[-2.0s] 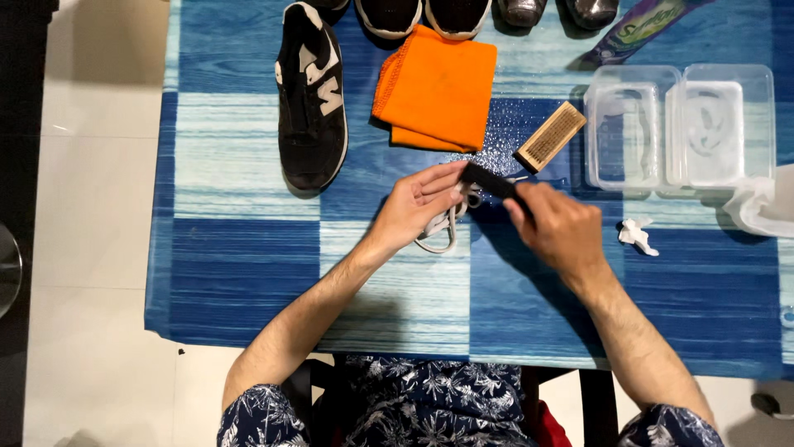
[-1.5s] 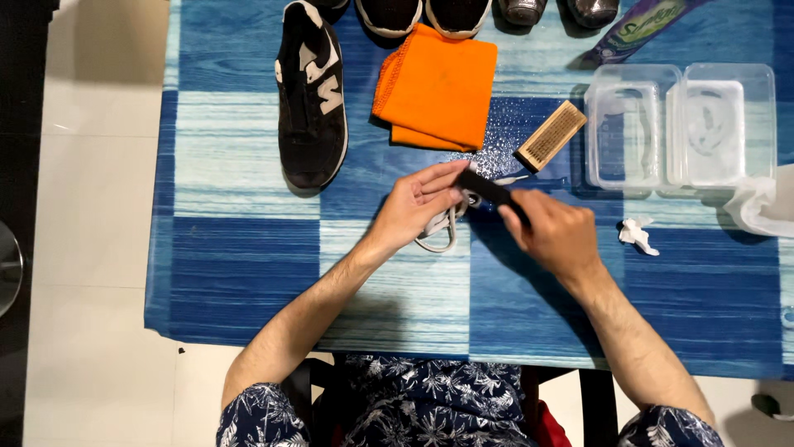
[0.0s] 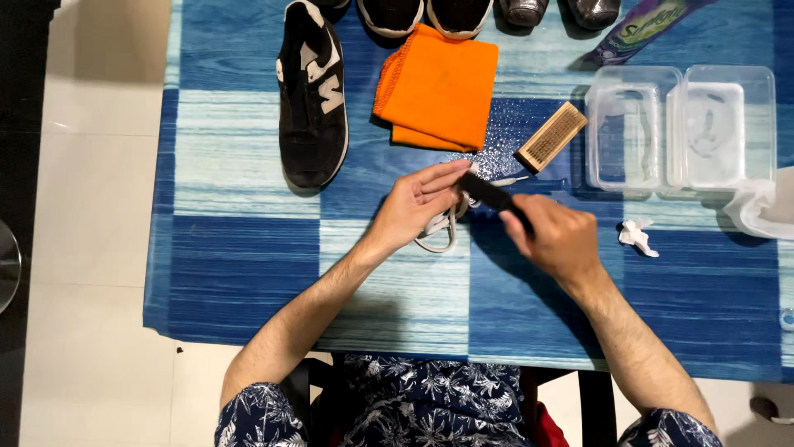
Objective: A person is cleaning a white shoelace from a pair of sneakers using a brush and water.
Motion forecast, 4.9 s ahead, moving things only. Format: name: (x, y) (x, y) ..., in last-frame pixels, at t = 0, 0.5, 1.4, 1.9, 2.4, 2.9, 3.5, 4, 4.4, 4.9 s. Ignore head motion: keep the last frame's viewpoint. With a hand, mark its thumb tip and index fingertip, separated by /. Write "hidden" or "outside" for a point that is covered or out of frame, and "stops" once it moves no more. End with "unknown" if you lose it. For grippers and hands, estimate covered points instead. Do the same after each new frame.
black scrubbing brush: (493, 196) (494, 198) (492, 190) (502, 182) (527, 169) (535, 173) (520, 191) (505, 198) (511, 190) (503, 200)
white shoelace: (452, 216) (452, 216) (452, 215) (455, 213) (454, 203) (464, 203) (462, 194) (465, 192) (468, 196) (462, 192)
left hand: (462, 195)/(465, 157) (462, 195)/(467, 161) (462, 198)/(465, 159) (462, 192)/(464, 155) (455, 178)/(459, 160) (459, 206)/(467, 195) (461, 203)/(473, 184) (469, 210)/(475, 181) stops
right hand: (505, 214)/(513, 201) (506, 215)/(515, 204) (504, 208)/(513, 197) (514, 202)/(522, 190) (538, 191)/(544, 186) (548, 191)/(554, 192) (541, 207)/(541, 204) (519, 213)/(526, 200) (523, 208)/(533, 194) (517, 215)/(524, 203)

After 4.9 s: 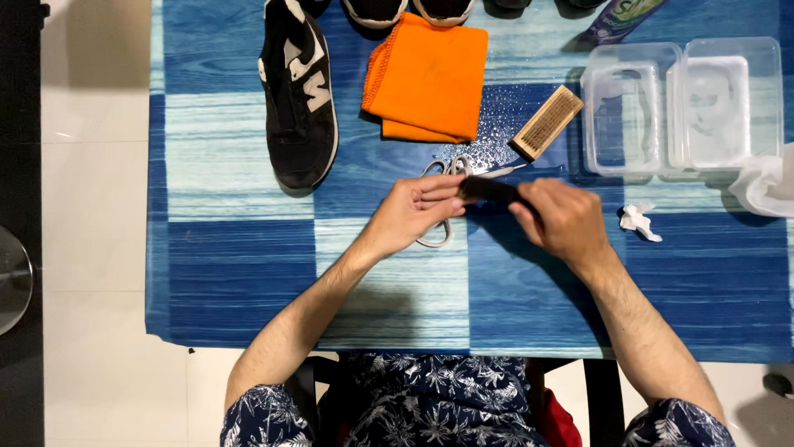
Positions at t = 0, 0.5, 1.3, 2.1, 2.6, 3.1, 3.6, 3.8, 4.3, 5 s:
black scrubbing brush: (498, 191) (494, 200) (505, 185) (508, 174) (502, 182) (492, 198) (493, 197) (501, 182) (500, 180) (487, 199)
right hand: (512, 206)/(520, 194) (510, 210)/(516, 198) (519, 201)/(528, 187) (519, 192)/(530, 181) (517, 196)/(527, 186) (509, 209)/(515, 196) (511, 209)/(518, 196) (514, 197)/(523, 184) (513, 196)/(523, 184) (504, 211)/(510, 199)

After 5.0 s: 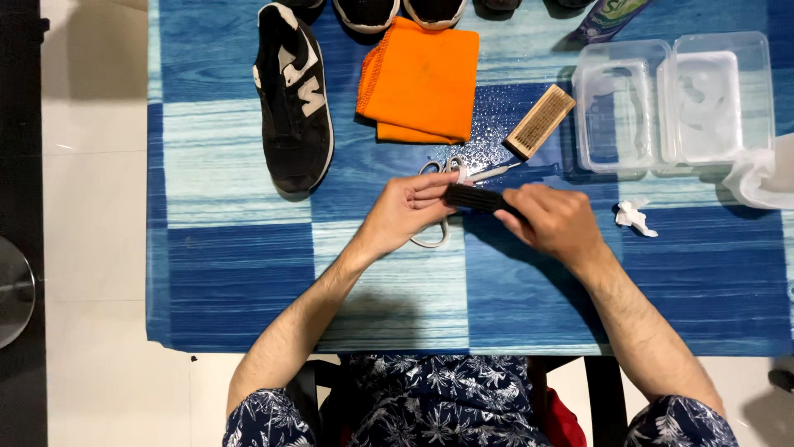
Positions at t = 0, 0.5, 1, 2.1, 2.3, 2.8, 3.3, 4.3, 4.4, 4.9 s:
black scrubbing brush: (483, 199) (485, 197) (489, 191) (508, 171) (506, 176) (495, 178) (490, 191) (491, 185) (497, 182) (491, 178)
white shoelace: (452, 175) (449, 177) (448, 179) (448, 186) stops
left hand: (455, 208)/(458, 171) (456, 208)/(459, 169) (456, 210)/(458, 169) (448, 192)/(450, 181) (451, 194)/(454, 175) stops
right hand: (500, 210)/(506, 198) (503, 209)/(507, 195) (505, 206)/(512, 193) (522, 186)/(530, 177) (520, 191)/(528, 180) (510, 196)/(520, 182) (506, 203)/(512, 193) (508, 200)/(516, 188) (512, 200)/(520, 187) (506, 193)/(515, 182)

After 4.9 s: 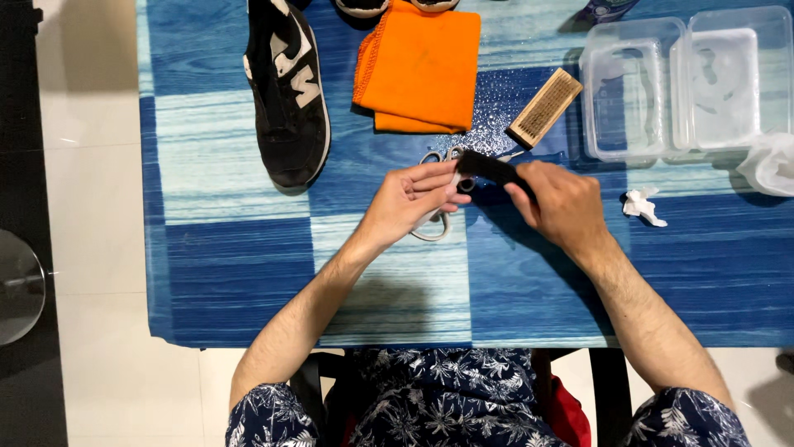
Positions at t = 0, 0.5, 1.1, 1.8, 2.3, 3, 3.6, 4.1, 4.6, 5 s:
black scrubbing brush: (494, 169) (495, 185) (503, 177) (499, 176) (502, 180) (492, 184) (488, 191) (496, 182) (494, 171) (493, 187)
right hand: (509, 185)/(518, 173) (510, 198)/(519, 186) (519, 192)/(527, 178) (515, 190)/(524, 178) (518, 196)/(526, 183) (508, 196)/(517, 185) (505, 203)/(513, 190) (512, 198)/(519, 185) (510, 188)/(522, 177) (510, 202)/(517, 187)

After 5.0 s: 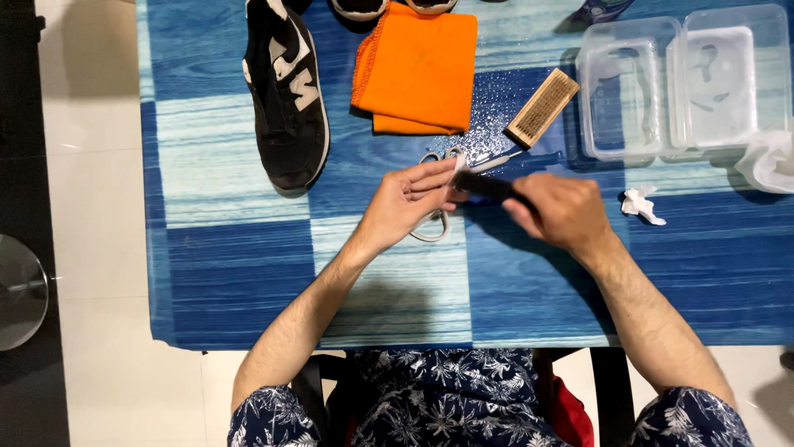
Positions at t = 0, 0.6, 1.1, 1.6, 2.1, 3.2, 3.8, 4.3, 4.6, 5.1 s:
black scrubbing brush: (490, 187) (491, 185) (496, 172) (491, 170) (486, 183) (498, 182) (488, 187) (507, 160) stops
left hand: (452, 192)/(458, 158) (454, 197)/(459, 162) (455, 195)/(459, 160) (455, 197)/(459, 162) (457, 198)/(459, 164) (456, 200)/(461, 166) (454, 198)/(460, 162) (460, 201)/(467, 167) (460, 199)/(467, 169) (453, 192)/(456, 180)
right hand: (507, 202)/(514, 187) (506, 200)/(513, 187) (511, 190)/(521, 176) (504, 189)/(515, 176) (502, 197)/(509, 187) (513, 196)/(521, 183) (503, 202)/(512, 189) (518, 181)/(529, 167) (513, 180)/(524, 169) (520, 180)/(533, 174)

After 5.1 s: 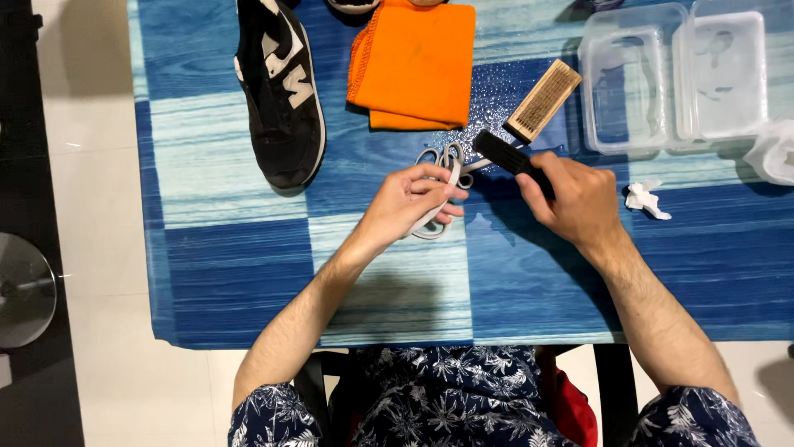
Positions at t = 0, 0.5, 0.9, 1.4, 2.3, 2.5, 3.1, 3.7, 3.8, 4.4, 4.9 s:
black scrubbing brush: (507, 155) (490, 182) (506, 163) (488, 168) (490, 164) (480, 176) (482, 173) (481, 176) (492, 160) (490, 175) (488, 166)
left hand: (452, 189)/(456, 176) (455, 190)/(459, 163) (455, 187)/(460, 161) (457, 190)/(459, 159) stops
right hand: (522, 175)/(535, 169) (506, 194)/(516, 183) (520, 186)/(530, 169) (506, 186)/(515, 173) (505, 185)/(515, 173) (499, 188)/(508, 179) (501, 187)/(511, 178) (500, 187)/(508, 181) (507, 180)/(522, 171) (508, 192)/(519, 181) (505, 183)/(516, 173)

